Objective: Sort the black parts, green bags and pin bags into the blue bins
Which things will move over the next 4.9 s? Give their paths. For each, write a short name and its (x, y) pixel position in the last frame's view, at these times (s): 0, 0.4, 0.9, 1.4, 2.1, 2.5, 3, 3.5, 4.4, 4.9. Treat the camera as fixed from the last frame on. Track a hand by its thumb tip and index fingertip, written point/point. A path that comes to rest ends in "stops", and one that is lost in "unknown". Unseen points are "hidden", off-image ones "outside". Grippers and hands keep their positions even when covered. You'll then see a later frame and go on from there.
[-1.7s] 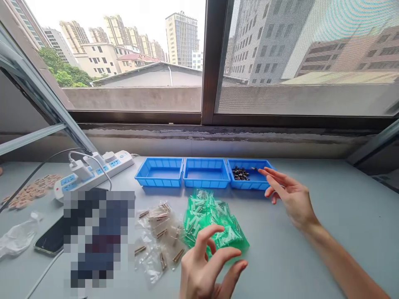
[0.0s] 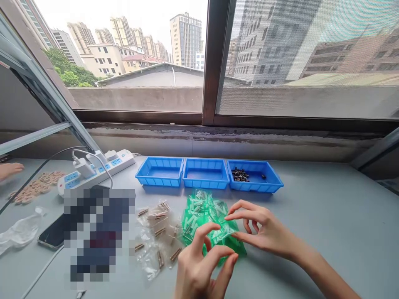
green bag of parts: (223, 233) (223, 233) (223, 234) (223, 233) (233, 224) (236, 237) stops
left hand: (225, 251)/(231, 256) (225, 252)/(230, 257) (225, 252)/(230, 257) (225, 249)/(231, 253) (226, 250)/(224, 250) (221, 244)/(214, 252) (212, 243)/(217, 247) (209, 241)/(216, 246) stops
right hand: (231, 233)/(224, 226) (231, 232)/(225, 232) (232, 232)/(225, 233) (232, 233)/(225, 233) (242, 213)/(239, 217) (237, 219)/(236, 227) (230, 246)/(226, 244) (240, 235)/(235, 246) (244, 229)/(234, 245) (243, 230)/(234, 244)

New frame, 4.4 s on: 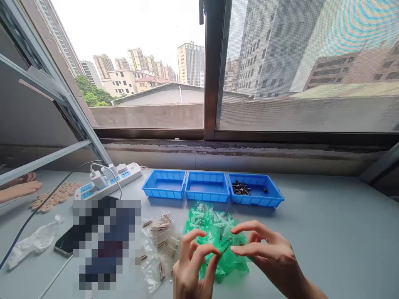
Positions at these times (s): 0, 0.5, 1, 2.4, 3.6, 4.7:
green bag of parts: (229, 247) (229, 247) (229, 247) (214, 183) (201, 188) (201, 188)
left hand: (209, 250)/(216, 257) (209, 250)/(216, 257) (210, 249)/(216, 257) (211, 255)/(213, 252) (201, 270)/(210, 275) (205, 281)/(213, 288)
right hand: (240, 241)/(232, 256) (240, 241)/(232, 255) (239, 241)/(232, 254) (218, 180)/(213, 179) (233, 258)/(223, 228) (237, 256)/(226, 248)

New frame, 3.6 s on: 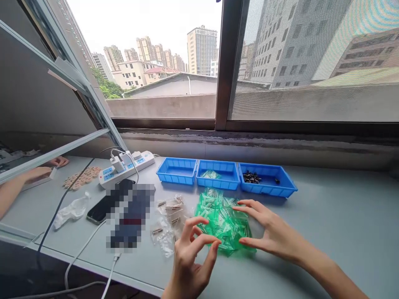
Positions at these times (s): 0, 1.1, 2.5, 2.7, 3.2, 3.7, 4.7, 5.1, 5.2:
green bag of parts: (236, 232) (238, 233) (229, 232) (228, 233) (231, 237) (233, 229) (228, 165) (211, 173) (209, 174)
left hand: (211, 241)/(219, 246) (215, 249)/(222, 255) (216, 241)/(215, 236) (215, 239)/(215, 241) (211, 238)/(216, 237) (211, 236)/(214, 232) (216, 249)/(219, 257) stops
right hand: (240, 237)/(232, 211) (244, 235)/(233, 227) (233, 235)/(227, 224) (233, 238)/(230, 231) (241, 234)/(232, 245) (244, 226)/(236, 232) (228, 178)/(224, 168) (208, 176)/(209, 179) (208, 175)/(211, 180)

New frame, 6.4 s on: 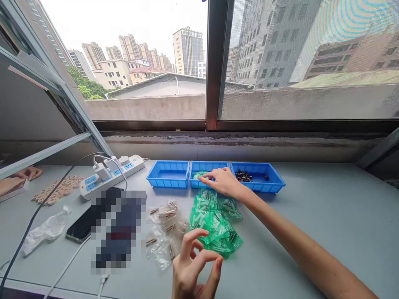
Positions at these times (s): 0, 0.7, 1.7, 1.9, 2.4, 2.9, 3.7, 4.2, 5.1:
green bag of parts: hidden hidden hidden hidden (218, 230) (218, 230) (218, 232) (218, 235) (233, 230)
left hand: (211, 254)/(218, 264) (212, 253)/(218, 263) (212, 253)/(218, 263) (211, 253)/(218, 263) (210, 253)/(217, 263) (211, 252)/(221, 249) (213, 254)/(221, 255) (217, 257)/(219, 262) (215, 254)/(216, 261)
right hand: (198, 178)/(201, 181) (196, 180)/(197, 179) (199, 176)/(206, 172) (198, 177)/(205, 175) (199, 177)/(204, 174) (225, 254)/(209, 215) (226, 234)/(224, 235) (227, 240)/(228, 242) (236, 210)/(234, 218)

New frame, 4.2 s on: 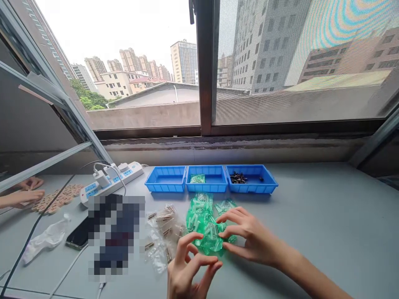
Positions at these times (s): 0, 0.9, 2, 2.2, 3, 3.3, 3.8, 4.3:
green bag of parts: (213, 238) (225, 231) (220, 240) (216, 238) (213, 236) (213, 237) (214, 166) (198, 178)
left hand: (211, 258)/(214, 263) (209, 254)/(211, 262) (202, 246)/(203, 255) (202, 246)/(205, 257) (205, 245)/(207, 253) (204, 245)/(206, 251) (206, 255)/(214, 257) (222, 275)/(215, 277)
right hand: (223, 242)/(223, 244) (228, 210)/(228, 220) (218, 244)/(213, 225) (220, 252)/(210, 223) (219, 241)/(221, 238) (218, 239)/(215, 232) (214, 168)/(217, 160) (196, 184)/(196, 182)

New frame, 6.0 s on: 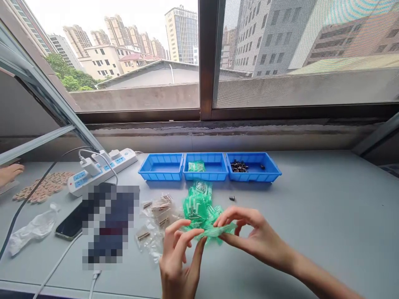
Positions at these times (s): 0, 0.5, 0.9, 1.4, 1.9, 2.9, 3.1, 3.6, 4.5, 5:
green bag of parts: (216, 231) (214, 227) (217, 165) (194, 167) stops
small black part: (232, 199) (232, 199) (232, 199) (232, 199) (233, 200) (210, 243) (209, 246) (211, 243) (255, 173) (257, 173)
left hand: (199, 237)/(201, 234) (196, 236)/(198, 230) (196, 240)/(197, 232) (194, 241)/(197, 234) (202, 240)/(205, 233) (203, 243)/(208, 235) (203, 243)/(208, 236) (207, 243)/(206, 238) (205, 243)/(212, 248) (203, 244)/(213, 246)
right hand: (216, 233)/(216, 233) (222, 223)/(219, 224) (217, 167)/(224, 148) (200, 169)/(199, 170) (230, 202)/(227, 205) (211, 244)/(213, 243) (208, 251)/(214, 246) (209, 242)/(206, 239) (253, 171)/(252, 172) (253, 171)/(253, 171)

